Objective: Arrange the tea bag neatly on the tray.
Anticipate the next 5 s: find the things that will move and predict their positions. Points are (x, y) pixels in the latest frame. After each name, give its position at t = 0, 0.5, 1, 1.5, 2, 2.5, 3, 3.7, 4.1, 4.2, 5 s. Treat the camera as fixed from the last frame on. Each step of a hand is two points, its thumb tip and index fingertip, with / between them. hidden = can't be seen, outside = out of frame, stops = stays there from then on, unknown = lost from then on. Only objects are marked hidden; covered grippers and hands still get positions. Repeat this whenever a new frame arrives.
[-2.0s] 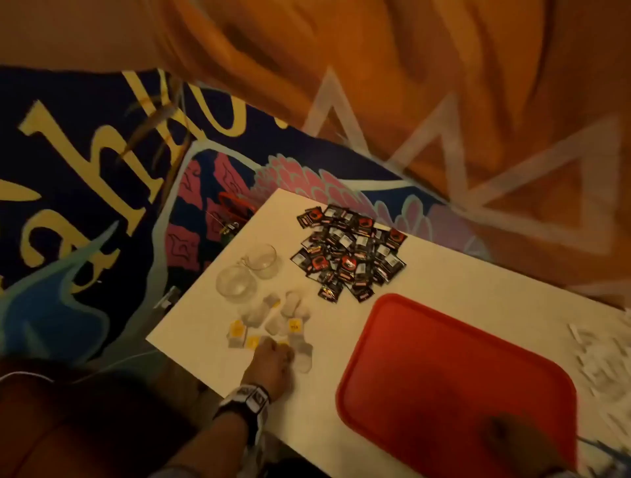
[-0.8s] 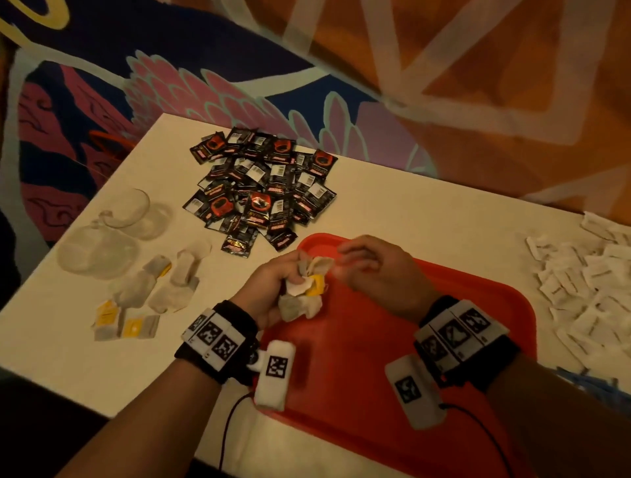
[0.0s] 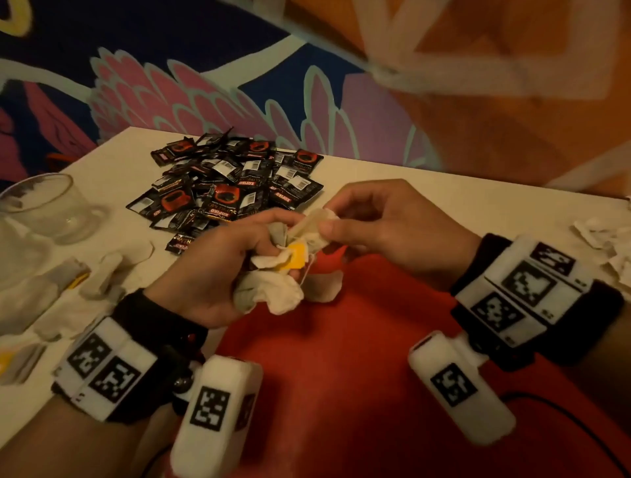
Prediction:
bunch of white tea bags: (278, 271) (243, 288) (184, 249) (196, 251) (217, 294) (219, 268) (218, 264) (241, 282) (226, 277) (232, 287) (349, 317)
plain white tea bag: (322, 286) (290, 349) (297, 311) (346, 277) (212, 301) (297, 247) (292, 248) (301, 336) stops
left hand: (278, 258)/(315, 230) (262, 233)/(274, 255) (187, 182)/(211, 210) (206, 204)/(219, 196) (250, 242)/(260, 234) (234, 210)/(240, 207) (232, 209)/(240, 208) (264, 235)/(284, 234) (253, 240)/(260, 243) (265, 247)/(273, 253) (385, 289)/(391, 260)
right hand: (318, 229)/(319, 226) (296, 317)/(309, 304) (331, 233)/(326, 241) (387, 183)/(387, 198) (261, 238)/(262, 236) (312, 231)/(322, 235) (300, 238)/(328, 227) (330, 258)/(341, 250) (350, 350)/(360, 320) (354, 361)/(366, 332) (399, 277)/(410, 272)

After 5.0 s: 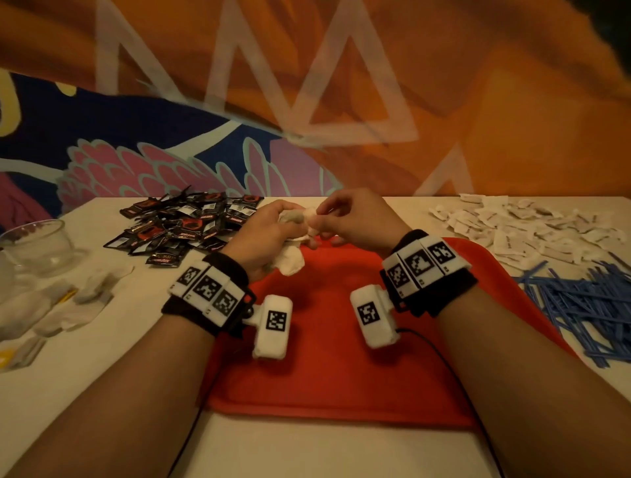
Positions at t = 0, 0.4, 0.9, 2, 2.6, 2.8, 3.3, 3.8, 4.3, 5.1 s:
bunch of white tea bags: (289, 256) (274, 256) (263, 259) (241, 245) (243, 248) (244, 248) (254, 260) (256, 268) (259, 258) (233, 242)
tea bag with yellow tag: (301, 219) (281, 222) (305, 223) (286, 232) (274, 243) (279, 247) stops
plain white tea bag: hidden hidden hidden hidden hidden hidden (261, 235) (279, 220) (279, 205) (266, 225)
left hand: (305, 232)/(306, 215) (277, 235)/(290, 212) (264, 227)/(277, 220) (249, 200)/(251, 206) (250, 206)/(254, 211) (250, 205)/(256, 215) (245, 185)/(284, 220) (260, 189)/(293, 221) (277, 207)/(283, 219) (240, 192)/(245, 196)
right hand: (311, 221)/(317, 218) (309, 217)/(312, 218) (323, 219)/(315, 207) (305, 237)/(311, 239) (292, 248)/(304, 244) (298, 245)/(306, 241) (267, 249)/(262, 230) (288, 208)/(290, 212) (273, 219)/(281, 204) (270, 228)/(277, 224)

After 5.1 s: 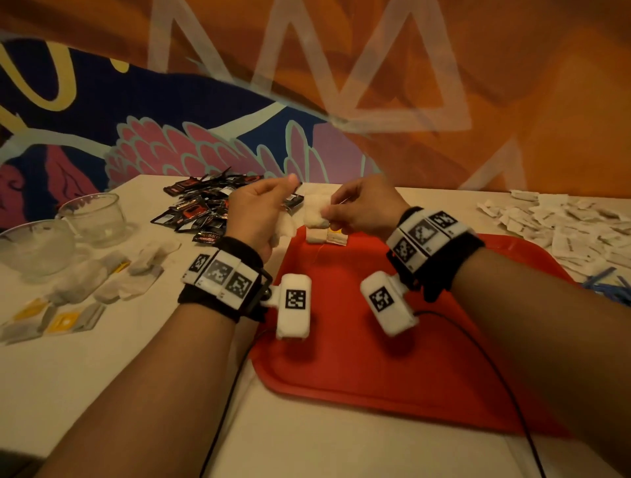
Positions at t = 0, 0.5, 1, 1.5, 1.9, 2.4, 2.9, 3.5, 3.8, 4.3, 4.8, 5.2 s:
bunch of white tea bags: (284, 226) (275, 227) (278, 231) (311, 251) (312, 254) (318, 244) (318, 244) (295, 233) (294, 233) (291, 231) (298, 230) hidden
plain white tea bag: (317, 210) (315, 235) (317, 239) hidden hidden hidden hidden (314, 242) stops
tea bag with yellow tag: hidden hidden hidden hidden (355, 218) (355, 199) (345, 206) (347, 238) (336, 240) stops
plain white tea bag: hidden hidden hidden hidden hidden hidden hidden hidden hidden hidden (303, 230) (330, 221)
left hand: (295, 175)/(298, 179) (282, 180)/(282, 180) (270, 173)/(295, 195) (310, 170)/(339, 212) (341, 204)/(346, 214) (338, 192)/(344, 194) (339, 197)/(340, 191) (302, 183)/(302, 182) (299, 185)/(300, 183) (282, 172)/(300, 188) (278, 168)/(313, 192) (299, 169)/(317, 194)
right hand: (321, 214)/(328, 210) (312, 236)/(334, 229) (314, 226)/(334, 223) (317, 227)/(317, 224) (354, 206)/(346, 205) (340, 208)/(350, 209) (336, 222)/(344, 221) (349, 245)/(360, 248) (339, 245)/(349, 248) (341, 237)/(349, 239) (307, 242)/(304, 215) (338, 206)/(332, 197)

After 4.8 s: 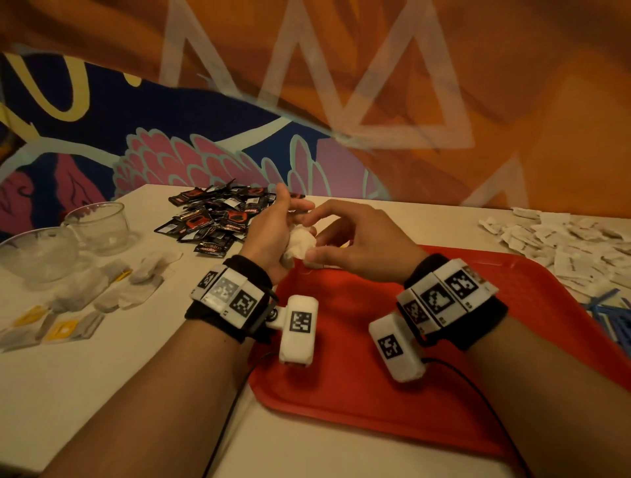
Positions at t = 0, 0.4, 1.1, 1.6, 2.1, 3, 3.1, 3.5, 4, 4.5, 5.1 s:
plain white tea bag: (304, 243) (329, 236) (337, 210) (320, 229) (313, 268) stops
tea bag with yellow tag: hidden hidden hidden hidden hidden (287, 222) (299, 220) (322, 235) (336, 210) (341, 213) (327, 209)
left hand: (281, 182)/(315, 206) (302, 183)/(319, 208) (324, 205)/(327, 208) (313, 195)/(317, 199) (272, 192)/(275, 192) (279, 229)/(293, 198) (288, 229)/(301, 193) (311, 231)/(323, 184) (331, 205)/(337, 204) (327, 191)/(319, 204) (320, 202)/(320, 197)
right hand: (307, 256)/(305, 228) (339, 220)/(332, 212) (330, 225)/(333, 220) (317, 242)/(321, 244) (310, 269)/(324, 268) (321, 242)/(322, 238) (318, 217)/(323, 218) (319, 230)/(329, 216) (335, 212)/(341, 204) (338, 211)/(347, 209) (336, 207)/(342, 195)

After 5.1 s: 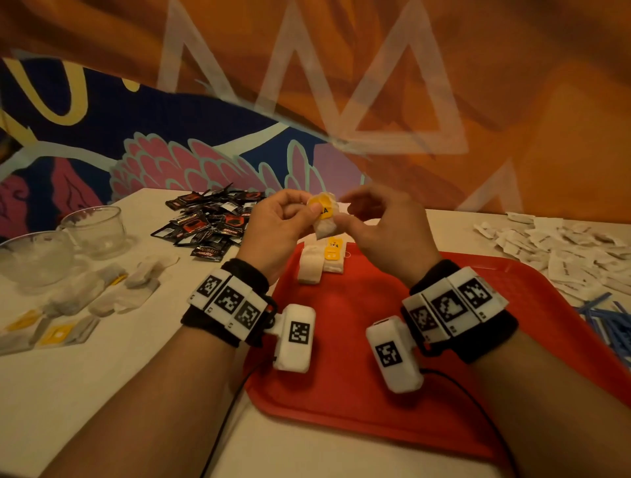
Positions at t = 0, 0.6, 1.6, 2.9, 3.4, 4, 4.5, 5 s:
tea bag with yellow tag: (323, 214) (336, 254) (333, 268) stops
small bunch of tea bags: hidden hidden (95, 288) (160, 289) (279, 219) (315, 211) (302, 239) (342, 237)
left hand: (316, 206)/(317, 201) (295, 208)/(299, 203) (303, 223)/(306, 221) (175, 291)/(175, 280) (276, 225)/(288, 210) (303, 222)/(313, 204) (316, 215)/(311, 220) (365, 242)/(364, 242)
right hand: (332, 212)/(338, 200) (335, 264)/(347, 269) (329, 258)/(341, 257) (301, 267)/(311, 264) (307, 248)/(305, 232) (334, 233)/(328, 247) (374, 229)/(349, 193) (362, 228)/(338, 195)

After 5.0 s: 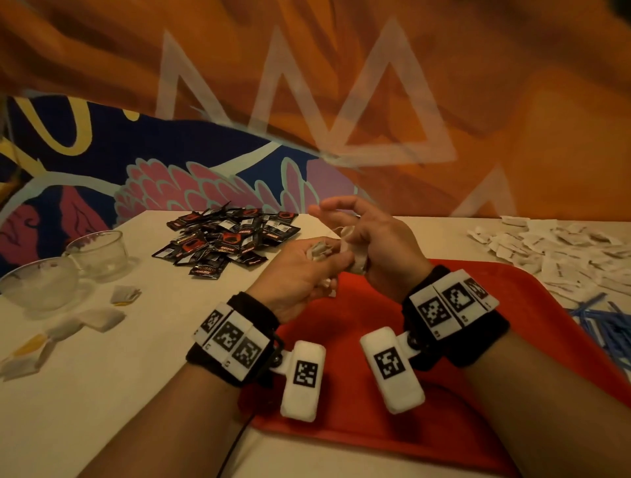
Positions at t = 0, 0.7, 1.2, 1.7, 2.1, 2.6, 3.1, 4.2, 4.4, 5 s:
small bunch of tea bags: (319, 253) (299, 238) (286, 235) (240, 233) (230, 238) (251, 262) (285, 267) (279, 242) stops
tea bag with yellow tag: (355, 251) (335, 244) (321, 238) (307, 278) (299, 288) (299, 293) stops
left hand: (349, 255)/(350, 255) (339, 234)/(332, 238) (326, 227)/(325, 223) (272, 231)/(270, 228) (264, 235)/(261, 233) (257, 212)/(274, 241) (293, 217)/(312, 244) (309, 233)/(313, 229) (312, 237)/(316, 229) (312, 239)/(317, 230)
right hand: (347, 242)/(321, 211) (340, 235)/(341, 234) (327, 240)/(333, 234) (308, 285)/(317, 288) (294, 295)/(312, 285) (299, 268)/(309, 265) (287, 278)/(291, 261) (322, 250)/(329, 243) (322, 246)/(329, 231) (325, 238)/(327, 233)

